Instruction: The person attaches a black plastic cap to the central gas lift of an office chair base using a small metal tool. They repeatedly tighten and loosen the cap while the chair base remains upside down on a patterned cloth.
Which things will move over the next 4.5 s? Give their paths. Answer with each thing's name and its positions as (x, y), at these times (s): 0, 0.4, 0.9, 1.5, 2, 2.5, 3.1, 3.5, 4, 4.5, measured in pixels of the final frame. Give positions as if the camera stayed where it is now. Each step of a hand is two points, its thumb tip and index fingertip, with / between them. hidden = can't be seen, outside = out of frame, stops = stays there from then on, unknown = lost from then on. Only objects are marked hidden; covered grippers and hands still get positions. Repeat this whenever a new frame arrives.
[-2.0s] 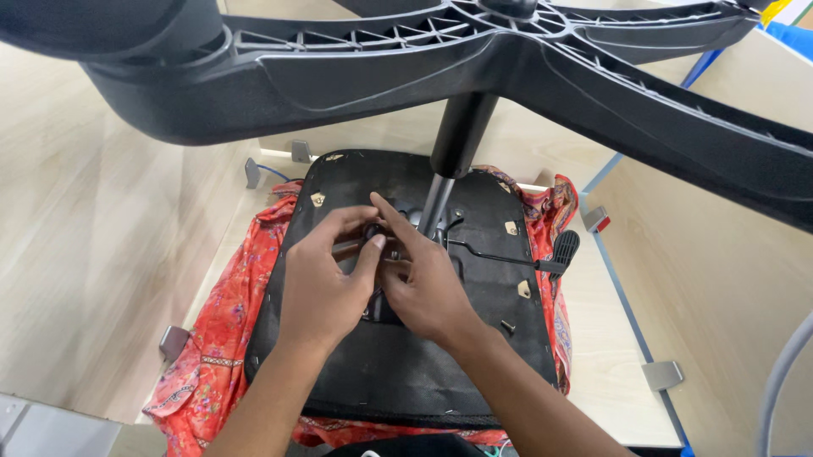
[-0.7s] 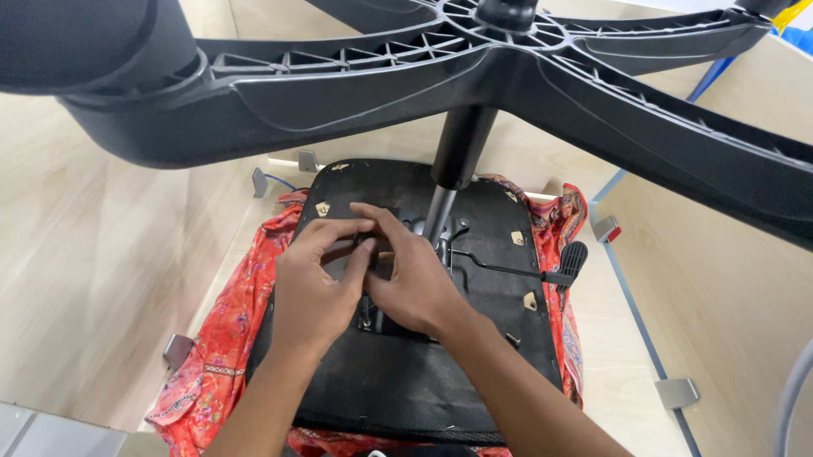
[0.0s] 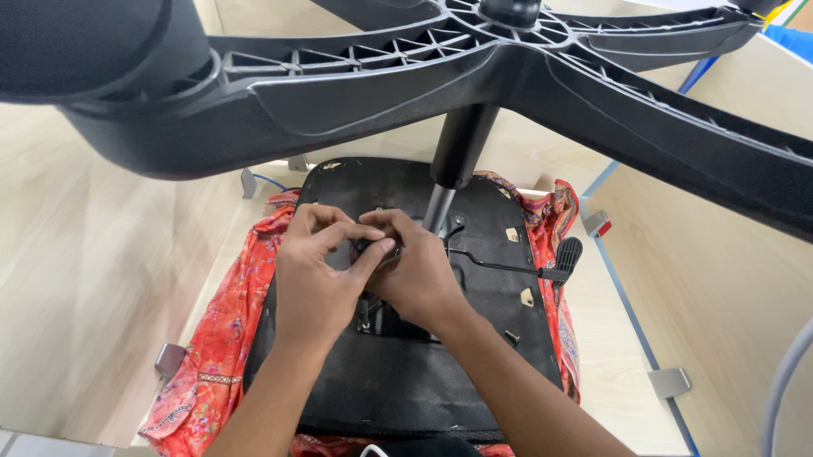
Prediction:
left hand: (389, 242)/(378, 222) (392, 252)/(382, 228) (378, 248)/(373, 223) (377, 243)/(379, 218) (382, 258)/(377, 228) (388, 257)/(381, 230) (379, 248)/(380, 227) (385, 251)/(375, 229) stops
right hand: (358, 270)/(367, 217) (359, 270)/(373, 226) (365, 278)/(380, 242) (359, 270)/(357, 238) (365, 271)/(365, 239) (359, 278)/(380, 255) (365, 272)/(366, 242) (370, 277)/(374, 244) (364, 280)/(369, 250) (372, 275)/(378, 245)

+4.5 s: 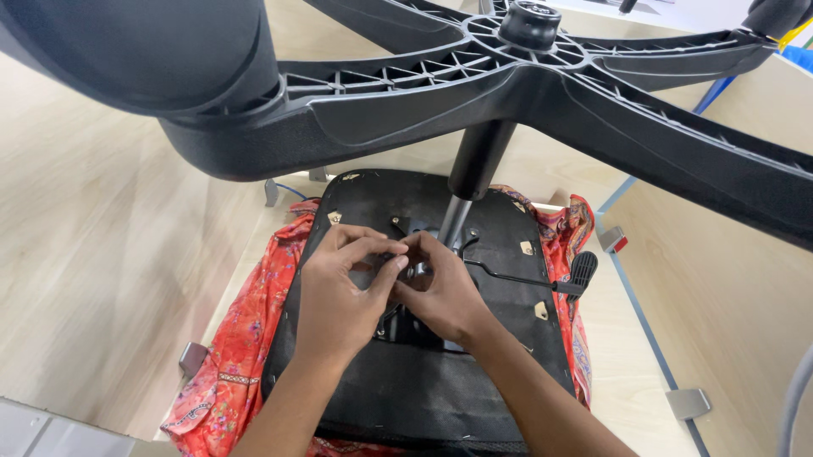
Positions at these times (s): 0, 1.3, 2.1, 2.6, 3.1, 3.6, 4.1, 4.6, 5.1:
left hand: (400, 259)/(399, 243) (399, 254)/(394, 237) (399, 262)/(399, 227) (398, 262)/(392, 212) (396, 260)/(389, 228) (403, 269)/(394, 237) (398, 268)/(385, 235) stops

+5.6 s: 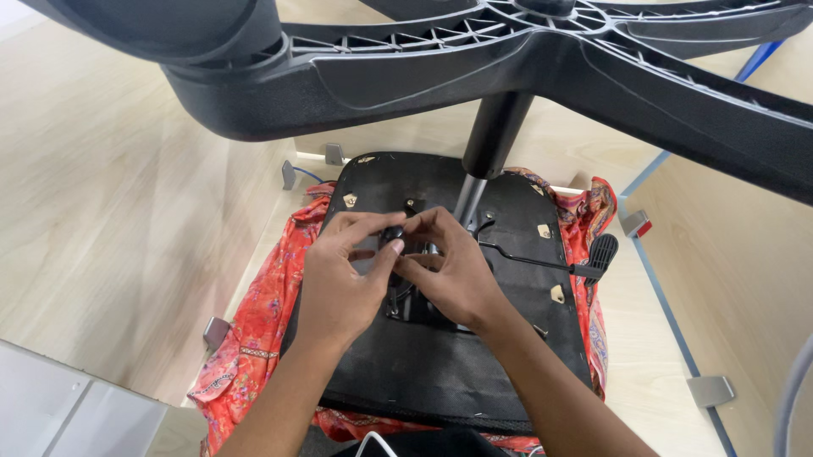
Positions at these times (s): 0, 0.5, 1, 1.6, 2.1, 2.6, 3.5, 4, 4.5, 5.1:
left hand: (398, 246)/(399, 212) (396, 237)/(399, 213) (402, 238)/(402, 215) (407, 241)/(401, 223) (415, 247)/(417, 225) (399, 244)/(404, 216) (404, 237)/(399, 216) (403, 241)/(403, 217) (383, 238)/(382, 202) (403, 245)/(394, 217)
right hand: (392, 257)/(405, 230) (393, 257)/(401, 226) (391, 260)/(402, 227) (391, 267)/(400, 236) (390, 273)/(396, 238) (394, 267)/(391, 231) (392, 260)/(399, 226) (390, 258)/(403, 227) (388, 260)/(398, 230) (392, 268)/(405, 237)

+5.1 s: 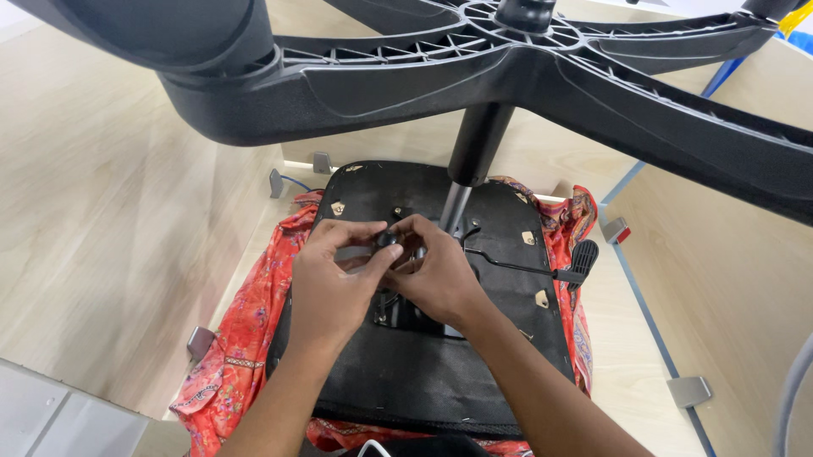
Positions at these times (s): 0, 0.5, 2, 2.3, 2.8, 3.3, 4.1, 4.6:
black-handled screwdriver: (386, 246) (382, 244) (377, 260) (378, 254) (385, 247) (510, 283) stops
left hand: (392, 250)/(383, 222) (389, 246)/(382, 216) (397, 252)/(393, 231) (384, 249)/(386, 215) (385, 249)/(358, 194) (352, 303)/(351, 291) (401, 354)/(375, 317) (437, 326)/(432, 306)
right hand: (382, 273)/(395, 243) (383, 265)/(385, 231) (383, 277)/(390, 252) (374, 275)/(380, 240) (386, 280)/(389, 242) (499, 283)/(533, 234) (501, 287)/(531, 241) (500, 292)/(530, 244)

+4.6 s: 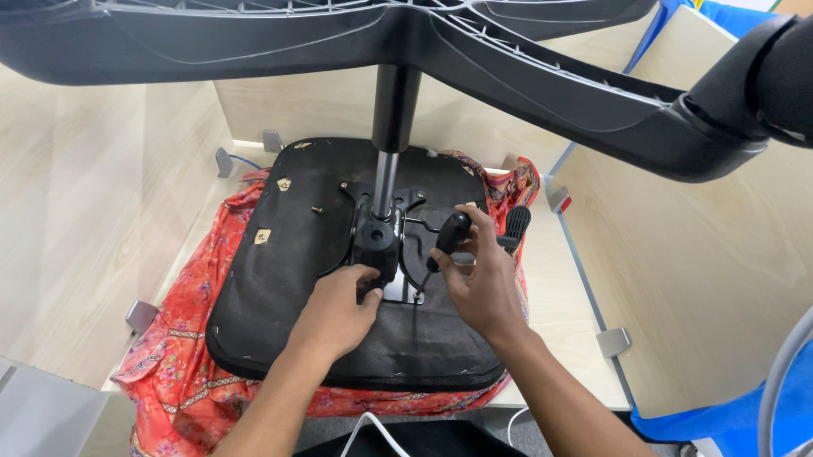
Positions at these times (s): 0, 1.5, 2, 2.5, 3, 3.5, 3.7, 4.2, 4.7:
black-handled screwdriver: (445, 248) (463, 280) (459, 292) (457, 292) (451, 281) (456, 276) (454, 274) (451, 282) (453, 275)
left hand: (378, 290)/(375, 272) (471, 295)/(463, 243) (478, 298)/(469, 261) (478, 299)/(465, 267) (457, 296)/(442, 262) (455, 297)/(439, 248) (456, 294)/(444, 242) (455, 299)/(440, 251) (455, 293)/(440, 244)
right hand: (434, 254)/(460, 207) (472, 292)/(471, 256) (494, 263)/(526, 231) (627, 136)/(647, 115) (441, 292)/(458, 263) (449, 292)/(455, 257) (455, 294)/(458, 252) (443, 298)/(444, 257) (461, 286)/(454, 247)

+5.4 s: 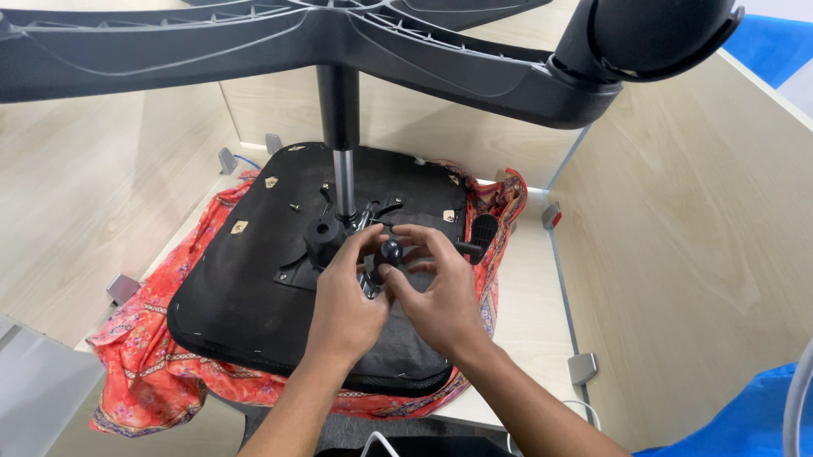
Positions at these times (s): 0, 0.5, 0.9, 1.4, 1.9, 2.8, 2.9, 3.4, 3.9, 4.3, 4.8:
black-handled screwdriver: (387, 258) (383, 256) (380, 255) (385, 258) (383, 255) (375, 257) (372, 253) (373, 250) (373, 249) (382, 246) (388, 249)
right hand: (384, 269)/(393, 230) (382, 268)/(387, 222) (380, 271)/(392, 227) (375, 270)/(396, 232) (381, 263)/(396, 222) (365, 266)/(387, 231) (366, 262)/(384, 228) (371, 262)/(383, 225) (374, 258)/(386, 226) stops

